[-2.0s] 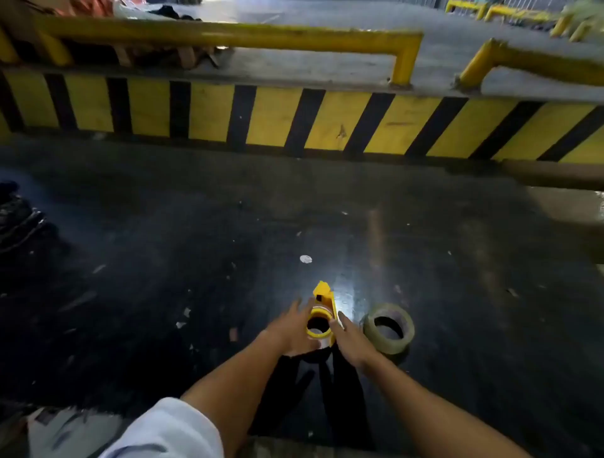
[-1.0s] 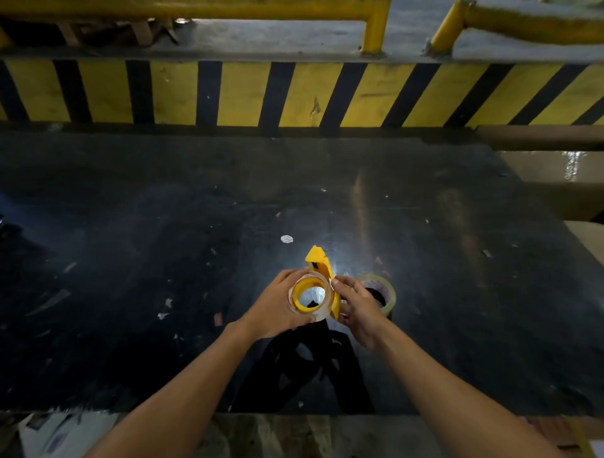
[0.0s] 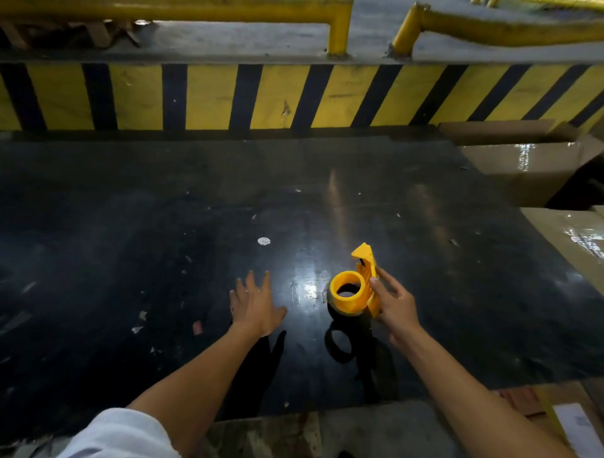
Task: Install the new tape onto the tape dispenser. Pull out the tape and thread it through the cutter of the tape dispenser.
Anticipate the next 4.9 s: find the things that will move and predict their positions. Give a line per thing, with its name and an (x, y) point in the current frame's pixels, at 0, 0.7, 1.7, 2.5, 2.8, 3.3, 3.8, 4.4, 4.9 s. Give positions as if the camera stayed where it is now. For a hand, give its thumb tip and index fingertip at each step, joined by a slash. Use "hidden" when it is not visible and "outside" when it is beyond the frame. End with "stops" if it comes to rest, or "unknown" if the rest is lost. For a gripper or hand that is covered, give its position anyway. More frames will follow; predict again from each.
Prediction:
yellow tape dispenser: (359, 283) (416, 290) (361, 277) (363, 272) (358, 266) (347, 258) (345, 264) (334, 270) (343, 290)
full roll of clear tape: (345, 295) (361, 284) (354, 282) (355, 281) (353, 268) (341, 266) (350, 272) (349, 290) (363, 302)
left hand: (286, 305)/(263, 270) (368, 311)/(358, 271) (360, 305)/(352, 257) (354, 265)/(333, 225) (334, 277)/(319, 255) (334, 258)/(331, 244) (350, 255)/(336, 231) (351, 273)/(332, 248) (363, 308)/(342, 255)
right hand: (369, 280)/(373, 268) (430, 286)/(433, 276) (368, 282)/(368, 265) (365, 280)/(368, 261) (365, 268)/(356, 254) (353, 267)/(351, 246) (354, 278)/(346, 253) (339, 273)/(333, 260) (354, 257)/(357, 265)

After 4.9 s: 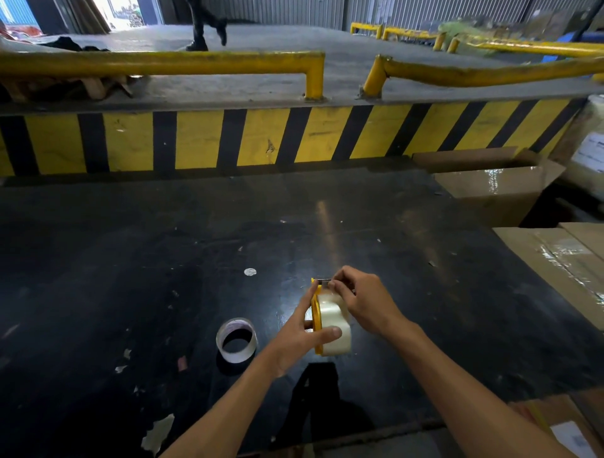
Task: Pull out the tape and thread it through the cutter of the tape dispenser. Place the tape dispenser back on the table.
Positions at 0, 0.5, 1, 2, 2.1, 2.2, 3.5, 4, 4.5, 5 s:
yellow tape dispenser: (322, 314) (326, 320) (336, 320) (331, 319) (331, 319) (330, 317) (335, 271) (326, 272) (315, 291) (326, 306)
full roll of clear tape: (333, 323) (335, 333) (343, 344) (336, 343) (334, 343) (333, 340) (323, 289) (320, 303) hidden hidden
left hand: (341, 331)/(320, 280) (345, 337)/(322, 283) (353, 353)/(334, 286) (346, 355)/(328, 285) (344, 354)/(327, 284) (343, 350)/(327, 282) (311, 285)/(298, 253) (326, 272)/(323, 256) (307, 300)/(297, 264) (311, 312)/(316, 279)
right hand: (330, 282)/(333, 289) (337, 286)/(338, 292) (356, 265)/(361, 274) (340, 257)/(341, 262) (343, 255)/(343, 260) (345, 252)/(345, 258) (351, 283)/(336, 278) (320, 289)/(336, 271) (338, 268)/(346, 256) (346, 268)/(334, 310)

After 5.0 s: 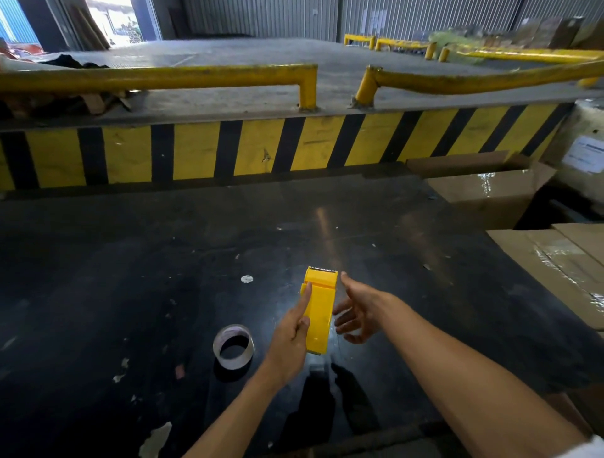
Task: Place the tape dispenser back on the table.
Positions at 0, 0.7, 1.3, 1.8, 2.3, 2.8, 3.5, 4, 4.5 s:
yellow tape dispenser: (319, 310) (324, 319) (324, 322) (329, 314) (323, 304) (321, 299) (319, 335) (313, 340) (312, 340)
full roll of clear tape: hidden hidden hidden hidden hidden (303, 313) (312, 348) (309, 353) (308, 353)
left hand: (304, 316)/(308, 283) (306, 323)/(309, 290) (311, 322)/(312, 291) (314, 315)/(318, 282) (320, 308)/(310, 295) (326, 332)/(310, 281) (307, 356)/(292, 321) (312, 370)/(291, 328) (292, 340)/(282, 324)
right hand: (339, 273)/(328, 314) (340, 269)/(336, 272) (334, 269)/(333, 269) (336, 270)/(335, 273) (330, 291)/(327, 278) (322, 307)/(332, 284) (322, 330)/(323, 313) (316, 332)/(316, 317) (318, 324)/(324, 323)

